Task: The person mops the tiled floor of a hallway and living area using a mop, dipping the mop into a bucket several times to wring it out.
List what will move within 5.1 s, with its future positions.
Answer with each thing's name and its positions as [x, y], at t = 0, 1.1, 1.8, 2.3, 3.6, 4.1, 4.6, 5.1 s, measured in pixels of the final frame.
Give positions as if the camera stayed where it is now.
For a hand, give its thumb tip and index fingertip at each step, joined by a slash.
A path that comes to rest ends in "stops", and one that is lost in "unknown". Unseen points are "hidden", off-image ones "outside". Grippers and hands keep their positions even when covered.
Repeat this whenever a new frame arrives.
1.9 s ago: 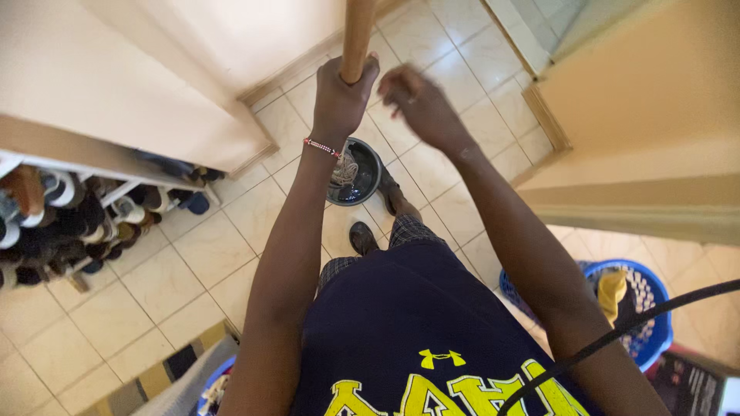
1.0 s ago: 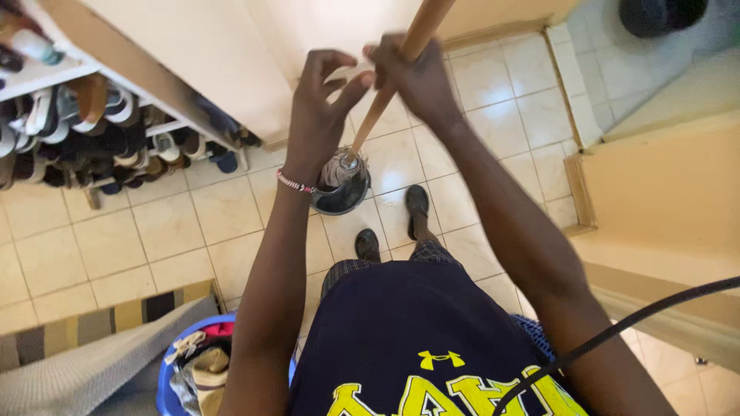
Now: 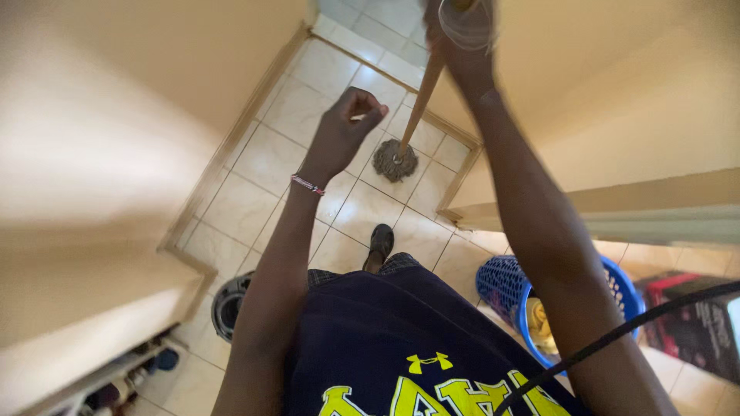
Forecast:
string mop with wooden handle: hidden outside [370, 12] [393, 17] [394, 68] [488, 131] [435, 134] [309, 84]
left hand: [381, 112]/[371, 111] [334, 40]/[339, 24] [378, 49]/[385, 40] [419, 69]/[406, 71] [404, 100]/[394, 101] [484, 163]/[478, 160] [431, 170]/[431, 164] [324, 116]/[328, 109]

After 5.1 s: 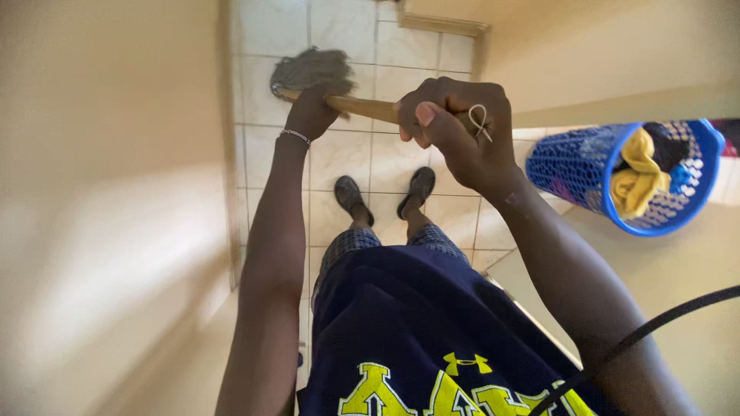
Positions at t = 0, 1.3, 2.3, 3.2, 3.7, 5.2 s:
string mop with wooden handle: [341, 104] [368, 58] [417, 107] [558, 200] [448, 250] [349, 248]
left hand: [342, 107]/[341, 96] [367, 53]/[362, 51] [398, 111]/[389, 99] [521, 180]/[519, 164] [425, 212]/[422, 198] [337, 216]/[327, 209]
right hand: [424, 105]/[422, 134] [399, 141]/[427, 141] [670, 12]/[590, 63] outside/[715, 248] [608, 345]/[576, 333] [441, 295]/[439, 286]

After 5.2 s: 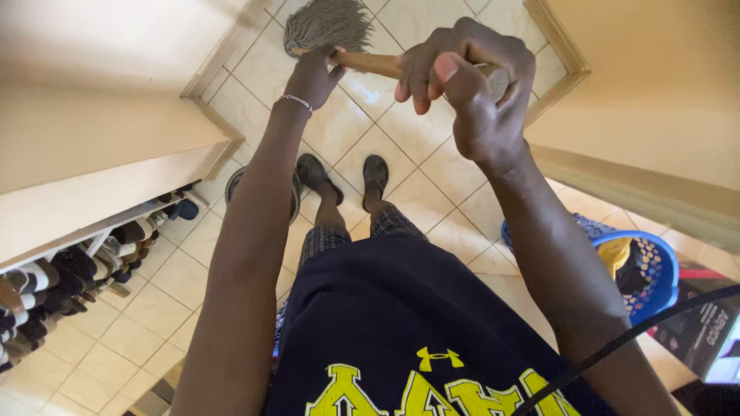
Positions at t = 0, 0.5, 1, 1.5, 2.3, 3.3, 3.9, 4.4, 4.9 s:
string mop with wooden handle: [347, 60] [324, 74] [287, 92] [181, 127] [254, 103] [572, 1] [519, 118] [426, 255] [347, 334]
left hand: [346, 66]/[342, 52] [331, 72]/[326, 59] [308, 82]/[304, 69] [237, 112]/[230, 105] [307, 94]/[303, 84] [519, 53]/[532, 40] [459, 146]/[467, 141] [410, 222]/[423, 228] [349, 277]/[357, 278]
right hand: [452, 58]/[437, 89] [380, 98]/[380, 118] [286, 158]/[304, 166] [118, 168]/[154, 179] [173, 103]/[232, 156] outside outside/[665, 108] outside/[413, 401] outside

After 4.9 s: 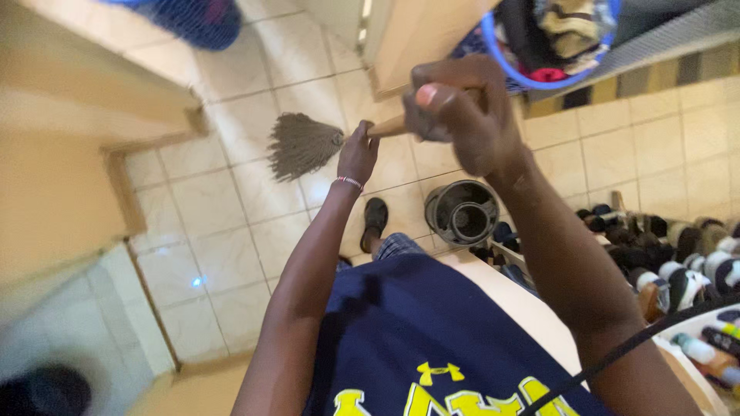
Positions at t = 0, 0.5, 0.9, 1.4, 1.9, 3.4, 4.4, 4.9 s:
string mop with wooden handle: [379, 129] [408, 158] [277, 163] [304, 214] [355, 332] [209, 355] outside [358, 305]
left hand: [377, 136]/[372, 129] [412, 169]/[407, 161] [306, 174]/[306, 165] [308, 204]/[310, 195] [365, 293]/[370, 289] [236, 304]/[248, 297] [324, 348]/[331, 349] [368, 255]/[384, 256]
right hand: [427, 94]/[451, 126] [451, 104]/[451, 148] [241, 136]/[256, 178] [380, 275]/[368, 300] outside outside outside outside

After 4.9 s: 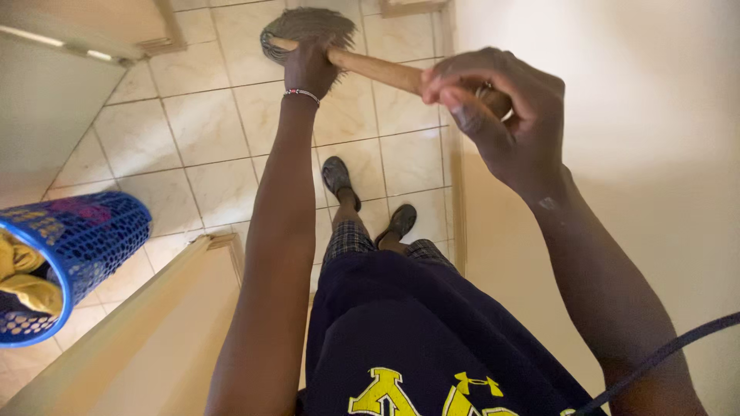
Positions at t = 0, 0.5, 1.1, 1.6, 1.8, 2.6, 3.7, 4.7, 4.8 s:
string mop with wooden handle: [345, 60] [233, 40] [257, 56] outside outside outside outside outside outside
left hand: [330, 60]/[332, 37] [263, 63]/[250, 55] [311, 79]/[303, 103] outside outside outside unknown
right hand: [451, 93]/[437, 86] outside unknown

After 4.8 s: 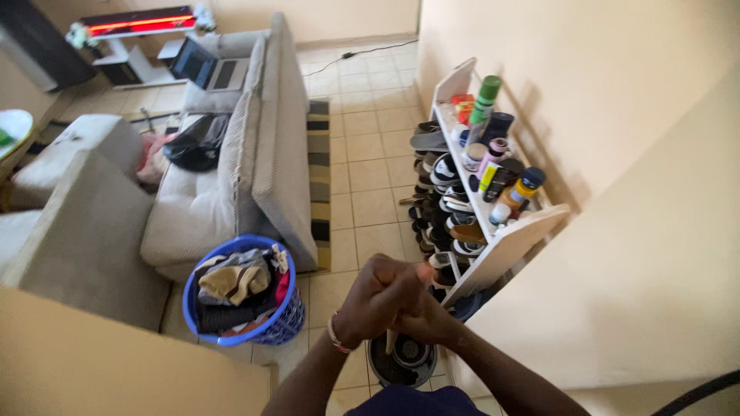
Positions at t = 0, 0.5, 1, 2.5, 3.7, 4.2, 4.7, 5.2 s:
string mop with wooden handle: [393, 318] [382, 316] [369, 322] [419, 299] [467, 276] [491, 264] [490, 277] [506, 292]
left hand: [418, 272]/[401, 305] [398, 261]/[386, 293] [393, 281]/[380, 295] [378, 300]/[374, 303] [516, 266]/[497, 277] [530, 250]/[509, 246] [508, 279]/[505, 274] [500, 316]/[495, 281]
right hand: [384, 317]/[383, 302] [366, 299]/[374, 298] [360, 301]/[364, 292] [453, 231]/[448, 247] [435, 286]/[443, 272] [451, 289]/[451, 266] [465, 293]/[455, 277] [459, 300]/[464, 295]

